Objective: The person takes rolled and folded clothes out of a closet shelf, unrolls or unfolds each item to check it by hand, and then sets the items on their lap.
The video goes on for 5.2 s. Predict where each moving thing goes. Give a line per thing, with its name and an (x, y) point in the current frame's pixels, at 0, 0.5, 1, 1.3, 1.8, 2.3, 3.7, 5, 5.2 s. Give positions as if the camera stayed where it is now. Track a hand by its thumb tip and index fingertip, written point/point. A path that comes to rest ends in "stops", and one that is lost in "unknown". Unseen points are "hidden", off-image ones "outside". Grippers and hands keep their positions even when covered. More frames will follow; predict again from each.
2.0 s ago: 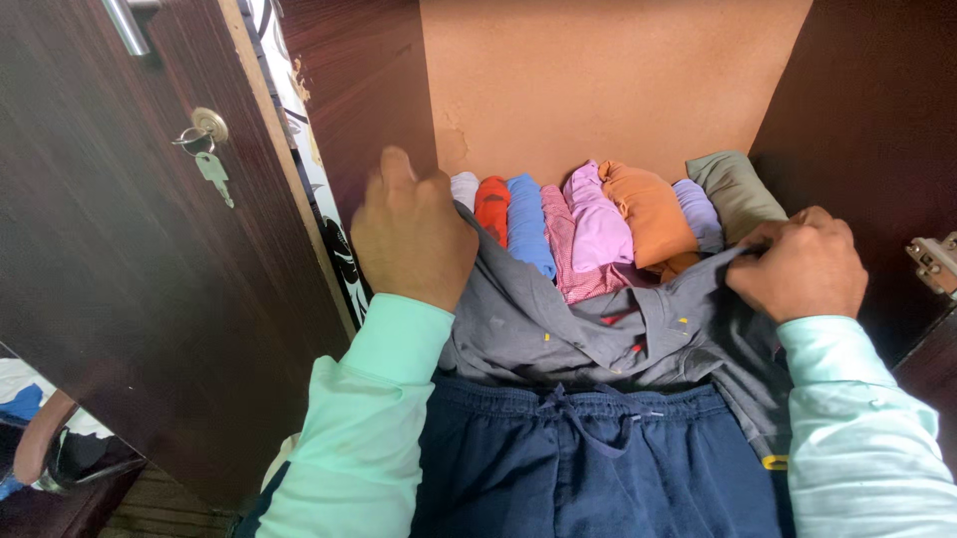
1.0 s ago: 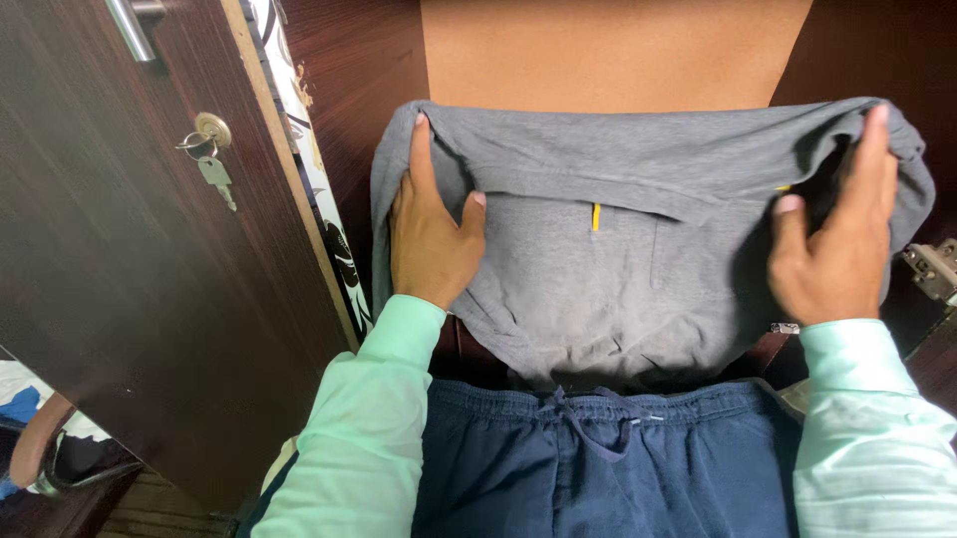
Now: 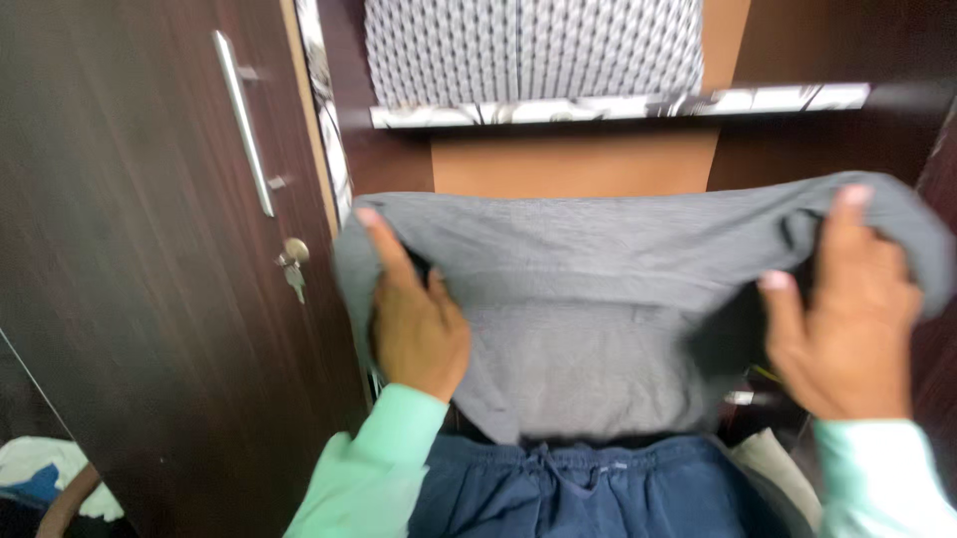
gray polo shirt with yellow trim: (613, 306) (588, 304) (578, 525) (576, 533) (565, 525) (571, 468) stops
olive cargo shorts: (681, 307) (681, 307) (681, 307) (681, 307) (681, 307) (681, 307) (641, 265) (571, 363) (573, 360)
left hand: (437, 275)/(369, 214) (347, 121)/outside (472, 497)/(444, 441) (515, 485)/(487, 414) (520, 486)/(489, 437) (583, 339)/(562, 298) (577, 353)/(557, 304) (493, 312)/(491, 307) (500, 332)/(486, 293)

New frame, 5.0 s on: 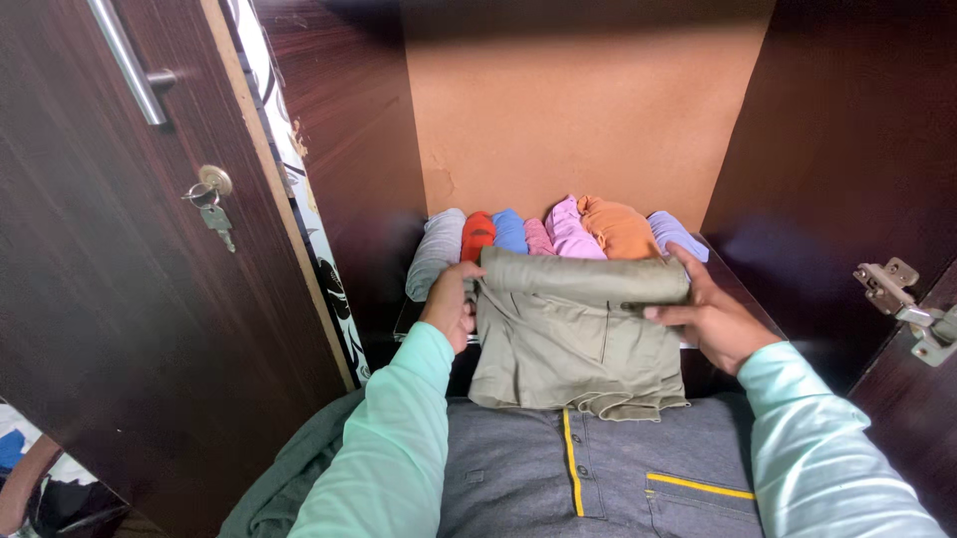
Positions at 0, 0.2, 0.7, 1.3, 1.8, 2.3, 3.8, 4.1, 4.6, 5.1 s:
olive cargo shorts: (579, 321) (581, 317) (588, 313) (578, 325) (586, 328) (580, 332) (603, 350) (602, 361) (558, 325) (568, 337)
left hand: (485, 261)/(484, 254) (494, 284)/(477, 237) (515, 252)/(493, 241) (491, 293)/(504, 260) (522, 299)/(512, 265) (502, 261)/(493, 279) (640, 271)/(608, 263) (643, 303)/(585, 279) (606, 352)/(588, 338) (594, 360)/(581, 338)
right hand: (652, 306)/(659, 252) (646, 306)/(660, 253) (682, 257)/(687, 233) (659, 287)/(682, 279) (667, 265)/(654, 286) (635, 301)/(636, 285) (646, 245)/(617, 259) (623, 288)/(607, 279) (614, 330)/(602, 328) (610, 335)/(598, 334)

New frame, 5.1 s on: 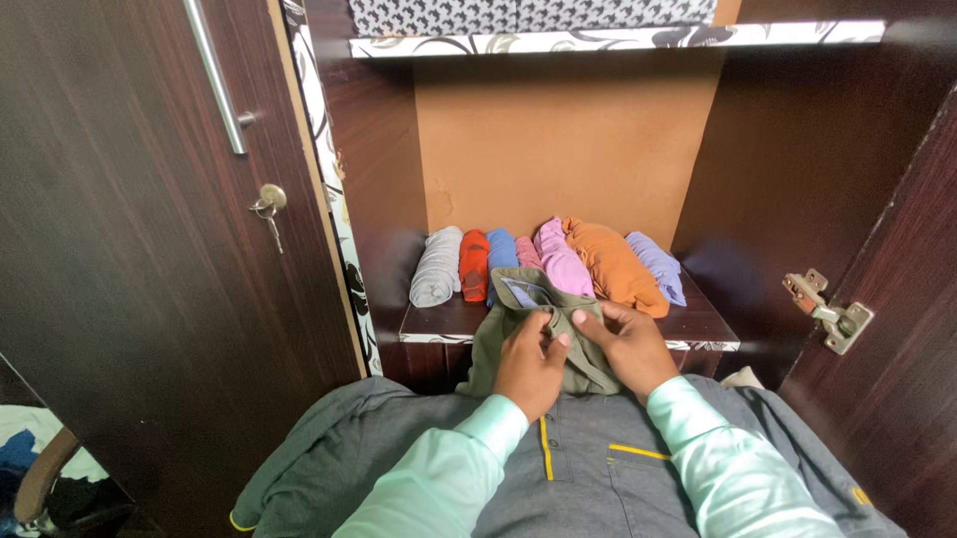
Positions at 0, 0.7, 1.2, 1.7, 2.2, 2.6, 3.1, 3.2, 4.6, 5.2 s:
olive cargo shorts: (546, 321) (570, 321) (585, 277) (608, 198) (565, 406) (553, 459) (547, 463) (547, 461) (581, 421) (581, 421)
lavender T-shirt: (656, 266) (656, 266) (656, 266) (656, 266) (656, 266) (656, 266) (656, 266) (656, 266) (656, 266) (644, 238)
left hand: (566, 337)/(555, 320) (517, 314)/(508, 306) (357, 193)/(350, 178) (363, 146)/(169, 52) (409, 319)/(372, 302) (467, 379)/(428, 343) (509, 421)/(473, 375) (512, 420)/(479, 372) (572, 307)/(554, 269) (583, 281)/(564, 245)
right hand: (579, 317)/(569, 319) (632, 274)/(638, 283) (806, 152)/(844, 155) outside (732, 270)/(761, 240) (650, 352)/(674, 316) (593, 423)/(615, 362) (581, 443)/(586, 370) (604, 333)/(614, 316) (658, 255)/(668, 244)

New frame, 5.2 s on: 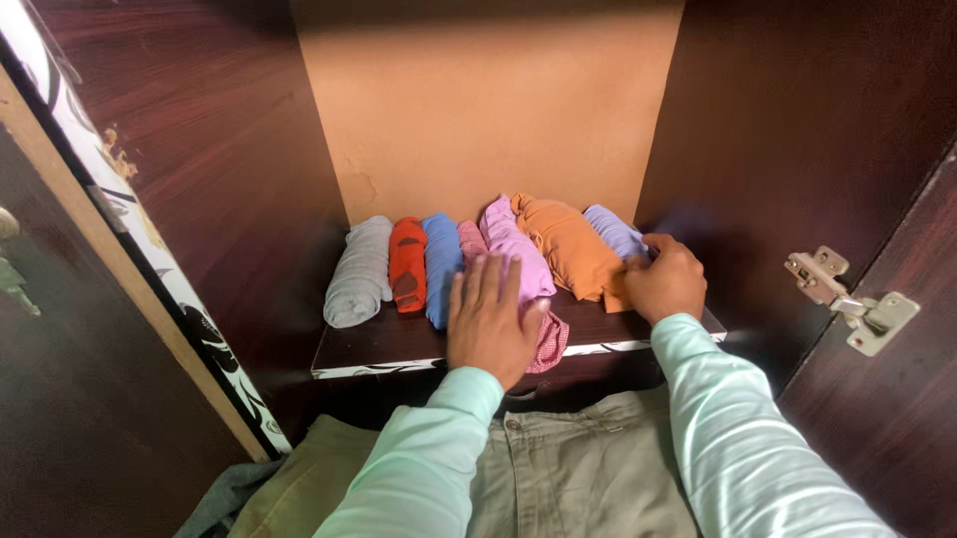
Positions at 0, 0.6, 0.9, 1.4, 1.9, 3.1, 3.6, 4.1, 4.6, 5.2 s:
lavender T-shirt: (618, 236) (643, 254) (587, 265) (534, 301) (524, 318) (514, 334) (511, 339) (513, 335) (510, 341) (524, 339)
left hand: (542, 306)/(514, 257) (562, 331)/(544, 267) (533, 313)/(510, 241) (492, 278)/(483, 251) (457, 270)/(475, 275) (453, 262)/(456, 263) (462, 272)/(462, 261) (484, 286)/(481, 263) (472, 266)/(481, 271) (499, 289)/(501, 270)
right hand: (637, 257)/(649, 240) (675, 248)/(674, 236) (678, 239)/(663, 222) (590, 292)/(579, 251) (554, 320)/(551, 260) (562, 283)/(555, 262) (542, 306)/(538, 270) (563, 284)/(539, 276) (529, 308)/(531, 259) (566, 256)/(554, 263)

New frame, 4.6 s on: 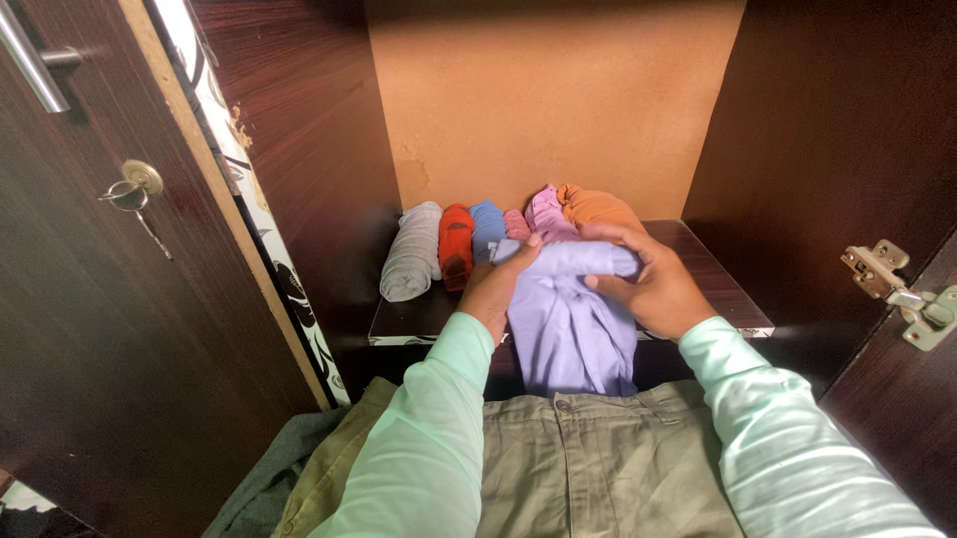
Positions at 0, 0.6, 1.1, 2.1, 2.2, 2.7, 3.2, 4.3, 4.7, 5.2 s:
lavender T-shirt: (568, 306) (583, 305) (566, 303) (573, 308) (575, 302) (566, 324) (557, 325) (576, 262) (715, 212) (645, 414)
left hand: (531, 238)/(535, 246) (557, 260)/(558, 244) (529, 235)/(532, 235) (530, 234)/(518, 241) (546, 229)/(534, 229) (587, 242)/(552, 273) (567, 261)/(569, 263) (446, 205)/(407, 137) (441, 48)/outside (458, 298)/(344, 168)
right hand: (586, 279)/(589, 234) (625, 232)/(610, 240) (597, 255)/(588, 245) (614, 241)/(612, 256) (622, 234)/(617, 247) (599, 255)/(589, 253) (605, 259)/(591, 254) (734, 205)/(734, 170) unknown

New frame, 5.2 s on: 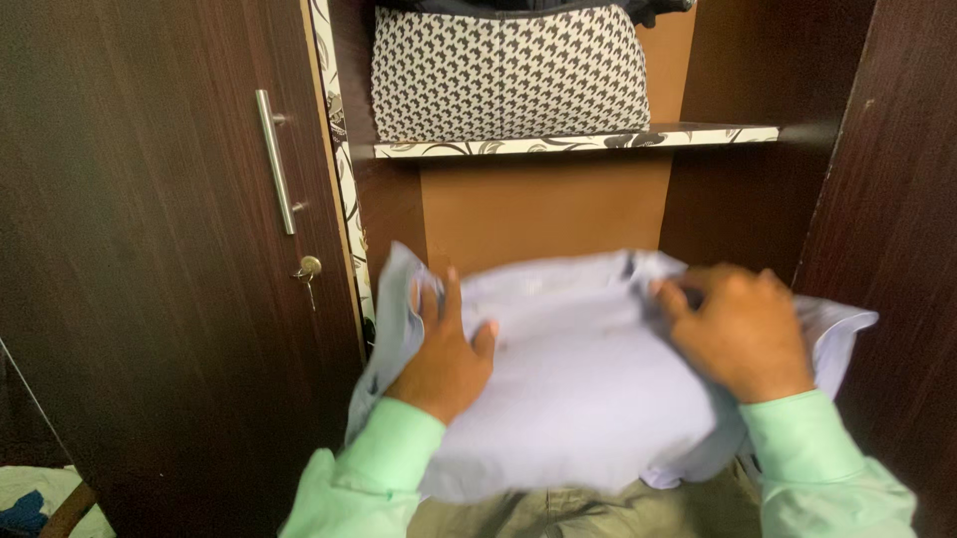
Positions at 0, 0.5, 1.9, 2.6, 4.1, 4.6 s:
lavender T-shirt: (583, 381) (565, 500) (539, 501) (539, 497) (565, 466) (565, 466)
rolled orange garment: (570, 303) (570, 303) (570, 303) (570, 303) (608, 311) (587, 332)
left hand: (496, 327)/(447, 270) (487, 457)/(446, 420) (469, 465)/(428, 438) (492, 457)/(467, 413) (559, 356)/(547, 317) (552, 351)/(555, 301)
right hand: (657, 294)/(677, 295) (613, 429)/(645, 407) (596, 475)/(616, 425) (595, 465)/(608, 416) (639, 325)/(642, 314) (637, 323)/(618, 317)

